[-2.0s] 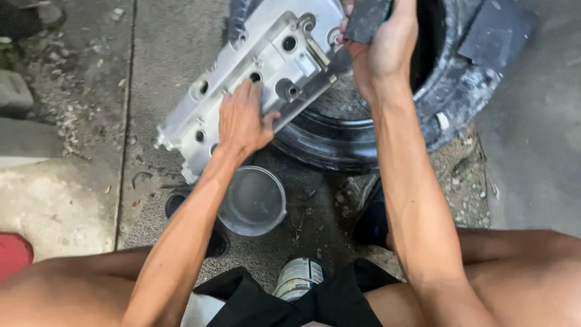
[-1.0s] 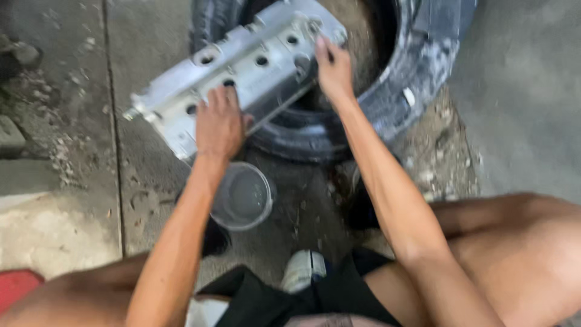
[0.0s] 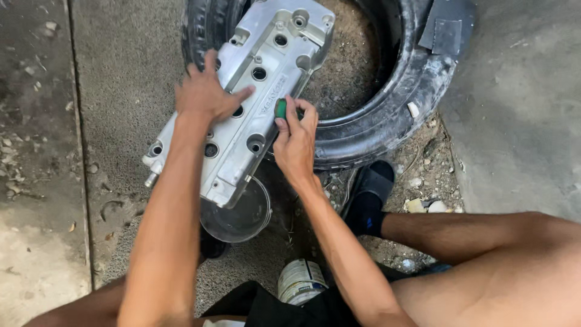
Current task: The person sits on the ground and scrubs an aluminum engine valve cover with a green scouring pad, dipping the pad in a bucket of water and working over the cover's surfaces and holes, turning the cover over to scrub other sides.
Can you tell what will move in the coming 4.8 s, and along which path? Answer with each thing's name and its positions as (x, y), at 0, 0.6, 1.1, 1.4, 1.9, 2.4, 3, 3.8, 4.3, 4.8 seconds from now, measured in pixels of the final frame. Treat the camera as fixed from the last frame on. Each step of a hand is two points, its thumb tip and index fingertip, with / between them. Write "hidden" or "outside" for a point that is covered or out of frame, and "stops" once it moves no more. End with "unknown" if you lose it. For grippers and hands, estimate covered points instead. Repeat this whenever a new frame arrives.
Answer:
green scouring pad with dark abrasive sheet: (281, 110) (285, 108) (299, 84) (300, 82) (298, 88) (290, 102) (288, 106) (293, 88) (293, 96) (281, 127)
left hand: (252, 93)/(209, 51) (238, 99)/(206, 65) (243, 96)/(210, 64) (242, 97)/(211, 67) (242, 95)/(210, 66) (241, 95)/(209, 65) (240, 95)/(209, 65) (239, 95)/(208, 64) (242, 94)/(211, 63) (243, 91)/(212, 61)
right hand: (282, 123)/(286, 99) (294, 118)/(292, 89) (297, 102)/(301, 78) (299, 101)/(303, 78) (296, 107)/(298, 80) (293, 101)/(298, 75) (293, 104)/(297, 78) (293, 104)/(293, 80) (290, 116)/(294, 92) (286, 131)/(287, 107)

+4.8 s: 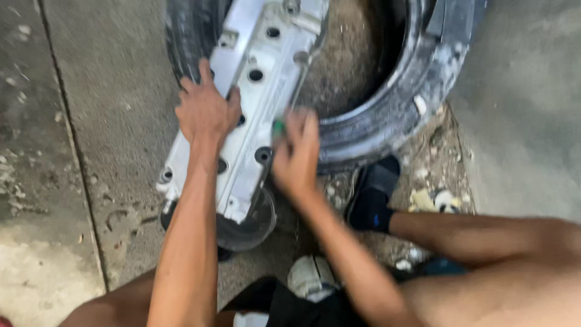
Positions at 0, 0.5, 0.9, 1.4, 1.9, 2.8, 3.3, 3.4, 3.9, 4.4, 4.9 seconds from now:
aluminum engine valve cover: (245, 100) (242, 100) (241, 101) (239, 99) (234, 93) (223, 87) (226, 89) (229, 89) (242, 90) (255, 89) (253, 90)
green scouring pad with dark abrasive sheet: (279, 129) (276, 127) (292, 77) (315, 70) (298, 122) (262, 126) (276, 120) (275, 115) (293, 113) (273, 175) (279, 173)
left hand: (236, 90)/(199, 59) (232, 92)/(196, 61) (230, 94)/(196, 61) (229, 93)/(193, 60) (219, 88)/(188, 52) (192, 102)/(150, 77) (195, 107)/(152, 88) (200, 108)/(160, 91) (224, 100)/(185, 81) (239, 93)/(203, 82) (239, 93)/(203, 81)
right hand: (284, 133)/(283, 107) (278, 132)/(283, 109) (288, 92)/(295, 64) (314, 78)/(321, 63) (308, 114)/(303, 106) (248, 125)/(262, 124) (268, 114)/(276, 115) (270, 116)/(277, 116) (279, 105)/(290, 110) (269, 184)/(277, 162) (280, 182)/(281, 155)

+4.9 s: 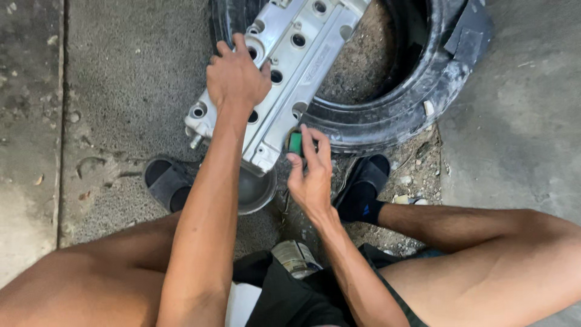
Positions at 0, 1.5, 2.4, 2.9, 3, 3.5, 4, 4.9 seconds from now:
green scouring pad with dark abrasive sheet: (295, 144) (289, 140) (290, 142) (291, 124) (285, 134) (327, 126) (314, 124) (293, 116)
left hand: (266, 65)/(234, 43) (262, 64)/(232, 43) (259, 64)/(228, 42) (262, 64)/(231, 43) (263, 65)/(231, 43) (262, 63)/(229, 34) (258, 62)/(250, 45) (285, 111)/(278, 103)
right hand: (293, 153)/(302, 126) (284, 152)/(298, 125) (285, 154)/(299, 128) (294, 146)/(299, 116) (290, 147)/(293, 117) (335, 123)/(329, 104) (319, 122)/(314, 97) (296, 119)/(301, 101)

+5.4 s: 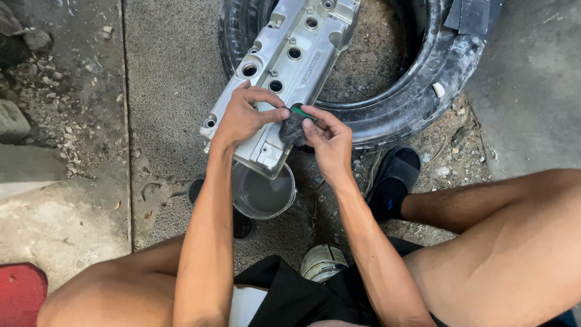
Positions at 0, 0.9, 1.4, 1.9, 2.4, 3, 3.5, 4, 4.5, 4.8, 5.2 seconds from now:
green scouring pad with dark abrasive sheet: (296, 123) (323, 113) (294, 135) (299, 139) (307, 143) (304, 144) (310, 129) (311, 131) (307, 146) (299, 146) (308, 130)
left hand: (288, 117)/(282, 111) (284, 102)/(272, 79) (266, 96)/(235, 66) (266, 97)/(237, 72) stops
right hand: (303, 122)/(303, 108) (321, 120)/(325, 119) (290, 144)/(296, 135) (300, 144)/(306, 128) (297, 150)/(307, 148) (296, 142)/(303, 140) (297, 137)/(305, 133) (294, 139)/(299, 138) stops

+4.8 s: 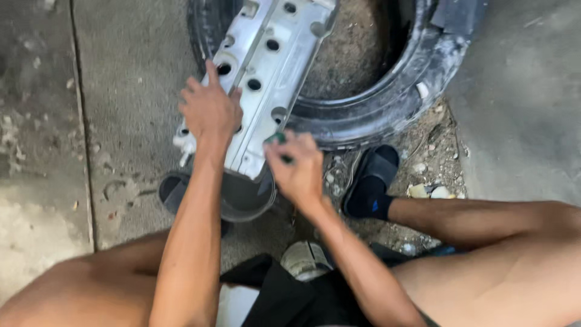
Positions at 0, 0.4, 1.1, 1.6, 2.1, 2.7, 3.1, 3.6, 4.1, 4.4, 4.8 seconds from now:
aluminum engine valve cover: (258, 71) (258, 74) (257, 70) (256, 74) (262, 74) (263, 75) (265, 74) (280, 72) (279, 65) (273, 66) (266, 69)
green scouring pad with dark abrasive sheet: (280, 145) (289, 127) (278, 152) (279, 137) (278, 104) (279, 108) (271, 131) (276, 144) (272, 133) (302, 120) (349, 95)
left hand: (240, 91)/(206, 61) (239, 89)/(206, 60) (238, 89)/(204, 59) (239, 92)/(206, 62) (244, 91)/(211, 62) (246, 90)/(213, 60) (250, 89)/(217, 58) (257, 79)/(232, 49) (262, 85)/(236, 41) (260, 83)/(232, 45) (257, 85)/(228, 59)
right hand: (271, 138)/(278, 136) (273, 136)/(280, 134) (271, 141)/(279, 142) (267, 144)/(271, 141) (266, 126)/(270, 122) (264, 132)/(269, 132) (270, 137)/(278, 138) (292, 158)/(275, 146) (287, 153)/(272, 141) (303, 138)/(297, 124) (344, 110)/(344, 93)

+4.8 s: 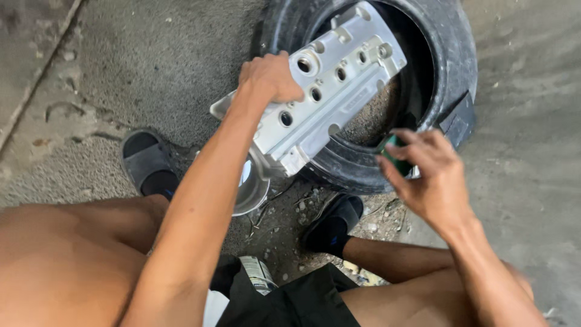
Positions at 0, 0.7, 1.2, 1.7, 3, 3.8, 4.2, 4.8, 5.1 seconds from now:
aluminum engine valve cover: (310, 89) (304, 78) (316, 80) (325, 93) (310, 109) (319, 106) (310, 104) (312, 110) (307, 108)
green scouring pad with dark abrasive sheet: (395, 153) (527, 136) (517, 141) (433, 157) (337, 146) hidden hidden (323, 153) hidden
left hand: (300, 98)/(280, 60) (282, 64)/(271, 35) (288, 103)/(320, 80) (300, 133)/(308, 104) (319, 140)/(342, 94) (332, 134)/(348, 88) (340, 139)/(344, 95) (335, 137)/(346, 90) (328, 139)/(343, 94)
right hand: (384, 162)/(392, 150) (508, 138)/(534, 132) (499, 137)/(524, 129) (417, 151)/(426, 146) (324, 146)/(327, 148) (277, 168)/(279, 166) (286, 173)/(290, 173) (325, 149)/(327, 150) (333, 145)/(337, 144)

